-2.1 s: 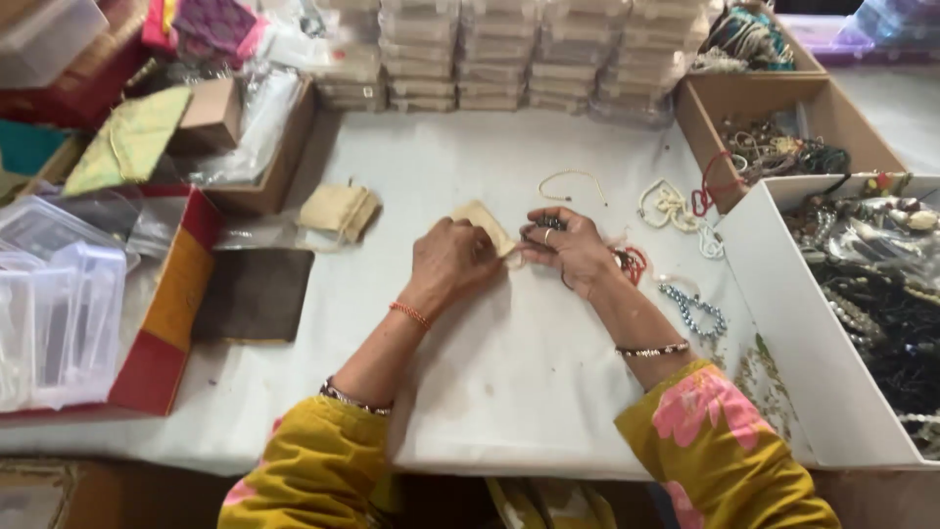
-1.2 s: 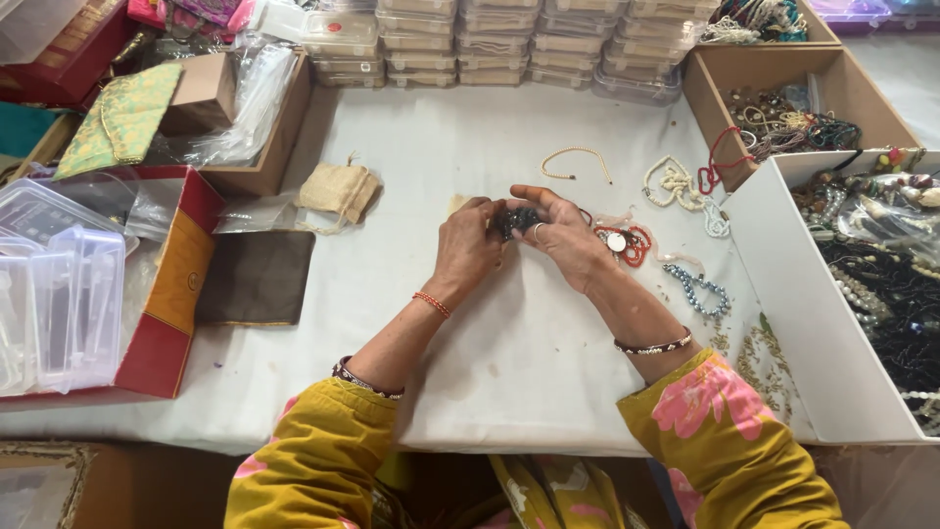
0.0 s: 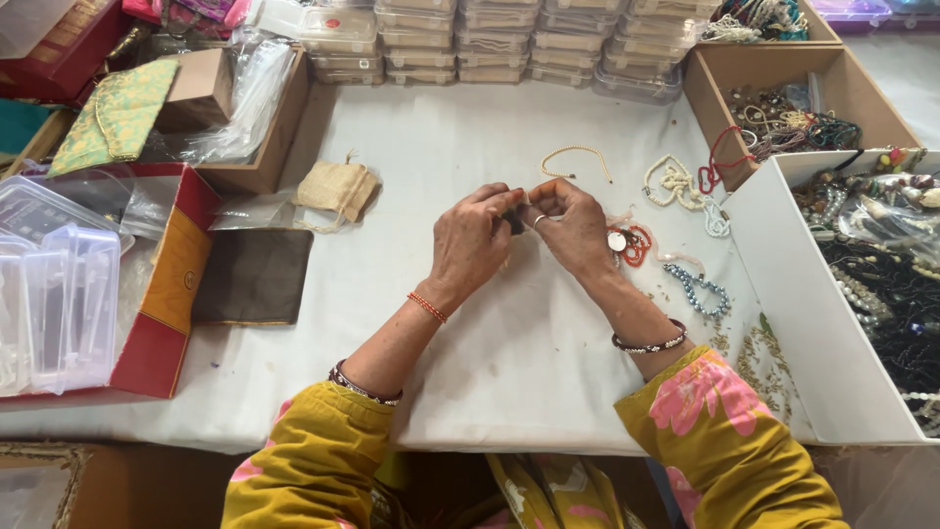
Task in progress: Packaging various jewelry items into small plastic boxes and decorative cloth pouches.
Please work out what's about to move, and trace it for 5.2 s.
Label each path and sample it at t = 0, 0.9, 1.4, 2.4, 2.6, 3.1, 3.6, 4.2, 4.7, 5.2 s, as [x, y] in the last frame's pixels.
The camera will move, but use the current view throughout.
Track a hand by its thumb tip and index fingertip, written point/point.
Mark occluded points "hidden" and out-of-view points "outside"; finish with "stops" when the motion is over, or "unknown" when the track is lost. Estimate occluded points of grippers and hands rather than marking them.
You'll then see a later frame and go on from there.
beige drawstring cloth pouch: [510, 238] [527, 186] [516, 190] [526, 203] [524, 205] [523, 207] [516, 205] [524, 219] [508, 217] [509, 212]
left hand: [496, 221]/[520, 193] [524, 205]/[501, 163] [507, 186]/[512, 192] [510, 203]/[515, 198] [505, 203]/[512, 195] [512, 206]/[519, 199] [506, 200]/[513, 194] [504, 203]/[519, 201] [483, 202]/[504, 199] [508, 201]/[506, 192]
right hand: [522, 210]/[529, 202] [555, 169]/[547, 169] [526, 206]/[518, 189] [537, 195]/[532, 180] [534, 201]/[531, 185] [532, 202]/[530, 183] [535, 210]/[525, 187] [553, 220]/[536, 198] [523, 205]/[515, 194] [527, 218]/[526, 196]

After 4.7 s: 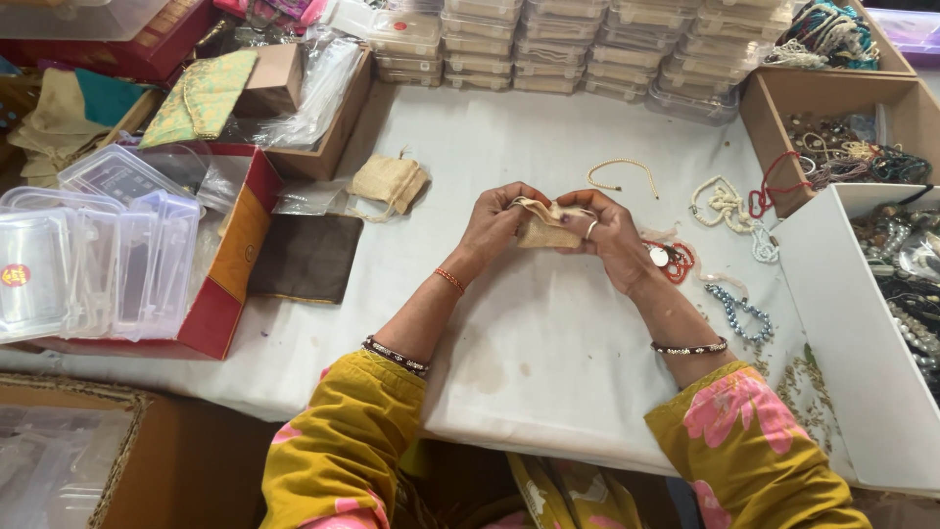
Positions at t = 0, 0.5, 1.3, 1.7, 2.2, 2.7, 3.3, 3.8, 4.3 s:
beige drawstring cloth pouch: [549, 226] [551, 221] [382, 170] [372, 170] [357, 171] stops
clear plastic box with red sticker: [32, 275] [32, 275] [32, 275] [32, 275] [32, 275] [41, 254] [236, 150] [537, 193] [528, 203]
left hand: [524, 210]/[546, 208] [550, 211]/[549, 201] [390, 174]/[382, 170] [400, 144]/[381, 125] [184, 243]/[164, 219] [93, 281]/outside [234, 196]/[182, 179] [502, 172]/[510, 169] [512, 184]/[498, 154]
right hand: [565, 216]/[558, 204] [568, 229]/[569, 207] [568, 218]/[563, 207] [564, 217]/[558, 209] [562, 216]/[556, 210] [562, 217]/[556, 210] [562, 220]/[557, 213] [551, 222]/[579, 160] [539, 226]/[555, 188]

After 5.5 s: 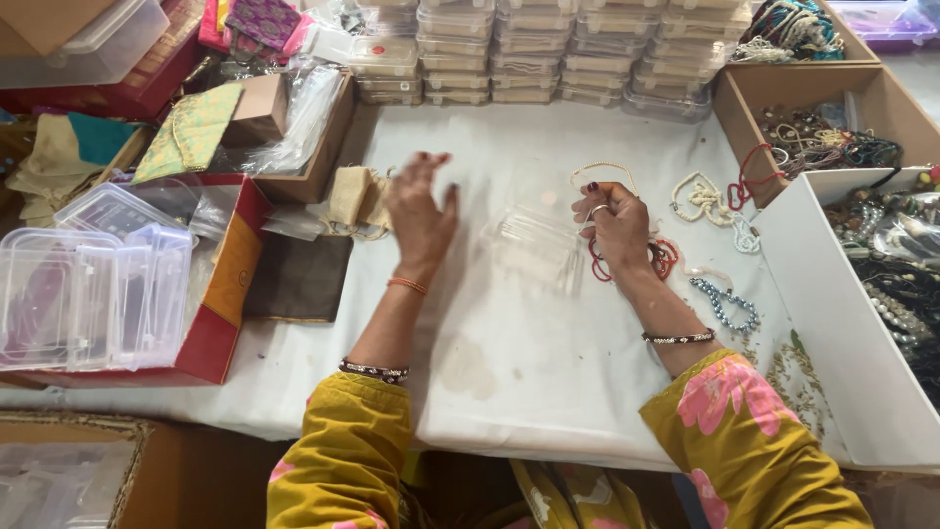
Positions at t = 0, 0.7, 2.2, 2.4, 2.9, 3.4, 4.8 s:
beige drawstring cloth pouch: [348, 195] [432, 155] [535, 235] [523, 238] stops
left hand: [454, 190]/[444, 156] [415, 162]/[411, 145] [517, 226]/[524, 222] [496, 204]/[499, 199] [490, 205]/[496, 198] [486, 204]/[496, 200] [501, 256]/[478, 256]
right hand: [591, 185]/[581, 194] [581, 198]/[571, 191] [558, 209]/[568, 206] [539, 229]/[548, 204] [542, 231]/[555, 219] [549, 223]/[549, 211] [545, 234]/[543, 225]

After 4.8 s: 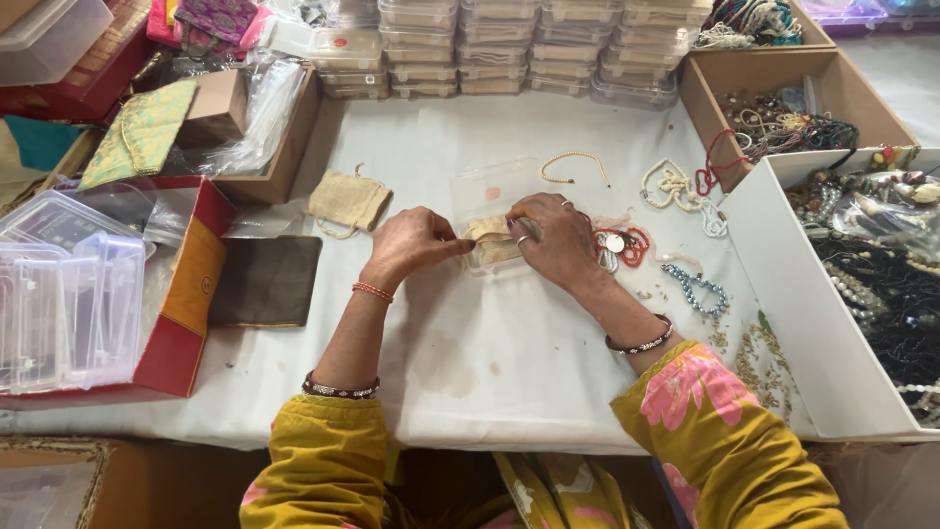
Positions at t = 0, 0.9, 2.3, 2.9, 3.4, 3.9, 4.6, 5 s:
beige drawstring cloth pouch: [495, 238] [500, 240] [529, 217] [516, 232] [510, 223] [508, 218] [508, 226] [507, 233]
clear plastic box with red sticker: [501, 222] [499, 224] [446, 189] [437, 185] stops
left hand: [471, 251]/[449, 252] [475, 230]/[479, 220] [431, 177]/[416, 154] [502, 222]/[498, 222] [476, 211]/[471, 204] [510, 233]/[523, 219] [484, 229]/[476, 180] [494, 241]/[498, 228]
right hand: [514, 227]/[512, 219] [521, 245]/[503, 214] [555, 184]/[541, 190] [529, 200]/[521, 202] [525, 211]/[519, 202] [523, 210]/[517, 204] [520, 211]/[512, 205] [526, 227]/[518, 211]

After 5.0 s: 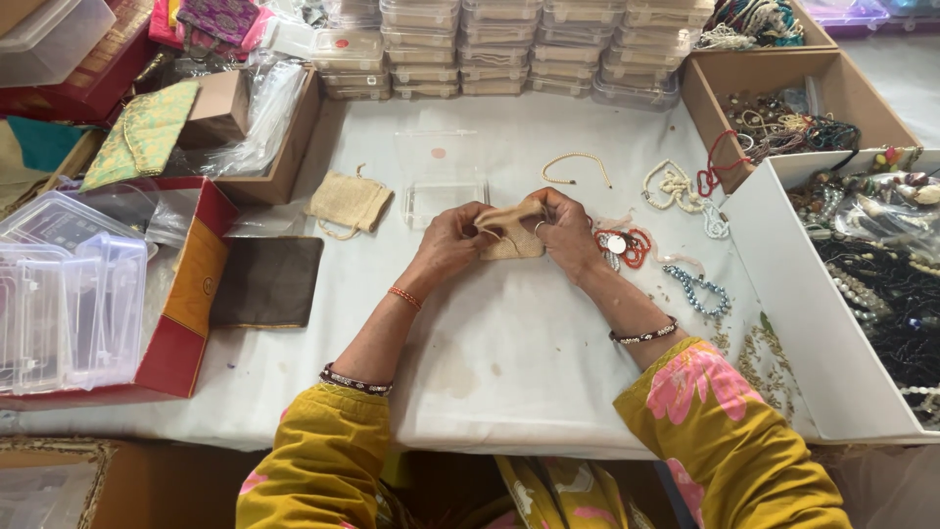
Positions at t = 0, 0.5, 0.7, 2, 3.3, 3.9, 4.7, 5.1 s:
beige drawstring cloth pouch: [510, 231] [512, 238] [512, 239] [506, 230] [491, 218] [510, 213] [509, 218] [518, 207]
left hand: [497, 239]/[500, 226] [482, 245]/[490, 231] [482, 238]/[499, 238] [486, 245]/[487, 224] [481, 226]/[484, 211] [507, 235]/[502, 209] [504, 231]/[502, 215] [469, 208]/[462, 190]
right hand: [528, 225]/[521, 209] [533, 231]/[523, 221] [538, 236]/[521, 225] [529, 226]/[517, 216] [523, 243]/[500, 205] [523, 203]/[524, 195] [519, 211]/[518, 197] [531, 206]/[531, 196]

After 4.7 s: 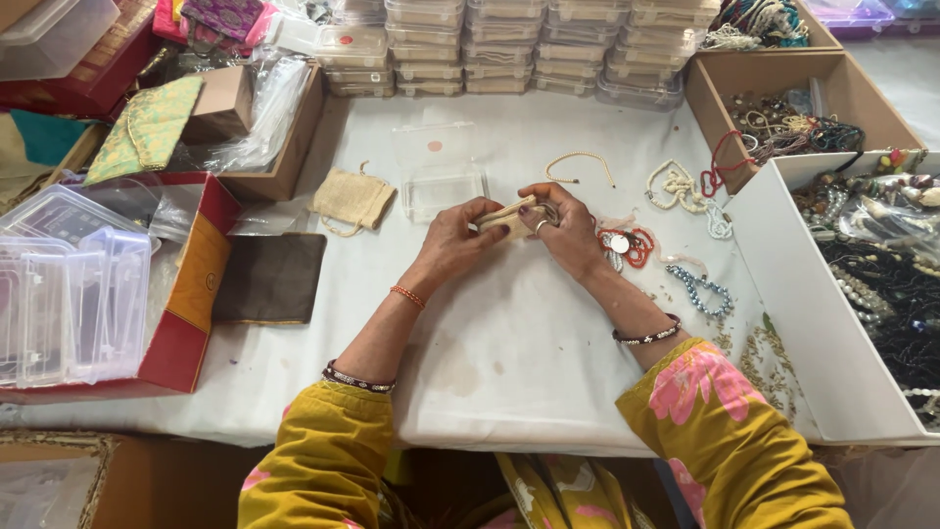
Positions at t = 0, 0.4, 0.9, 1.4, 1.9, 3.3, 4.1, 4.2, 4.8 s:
beige drawstring cloth pouch: [511, 217] [520, 206] [538, 189] [517, 233] [514, 233] [521, 238] [499, 212] [498, 209] [508, 204]
clear plastic box with red sticker: [439, 175] [440, 177] [483, 218] [522, 217] [521, 214] [521, 226] [498, 209] [498, 207] [508, 202]
left hand: [506, 230]/[505, 214] [471, 207]/[465, 189] [506, 241]/[498, 235] [491, 224]/[485, 200] [492, 229]/[489, 208] [494, 211]/[497, 202] [486, 201]/[473, 209] [489, 203]/[476, 171] [496, 212]/[500, 186]
right hand: [522, 210]/[520, 196] [533, 205]/[533, 195] [551, 187]/[556, 179] [525, 223]/[526, 209] [535, 217]/[534, 205] [588, 175]/[571, 169] [511, 226]/[520, 190] [514, 222]/[522, 185] [517, 223]/[527, 185]

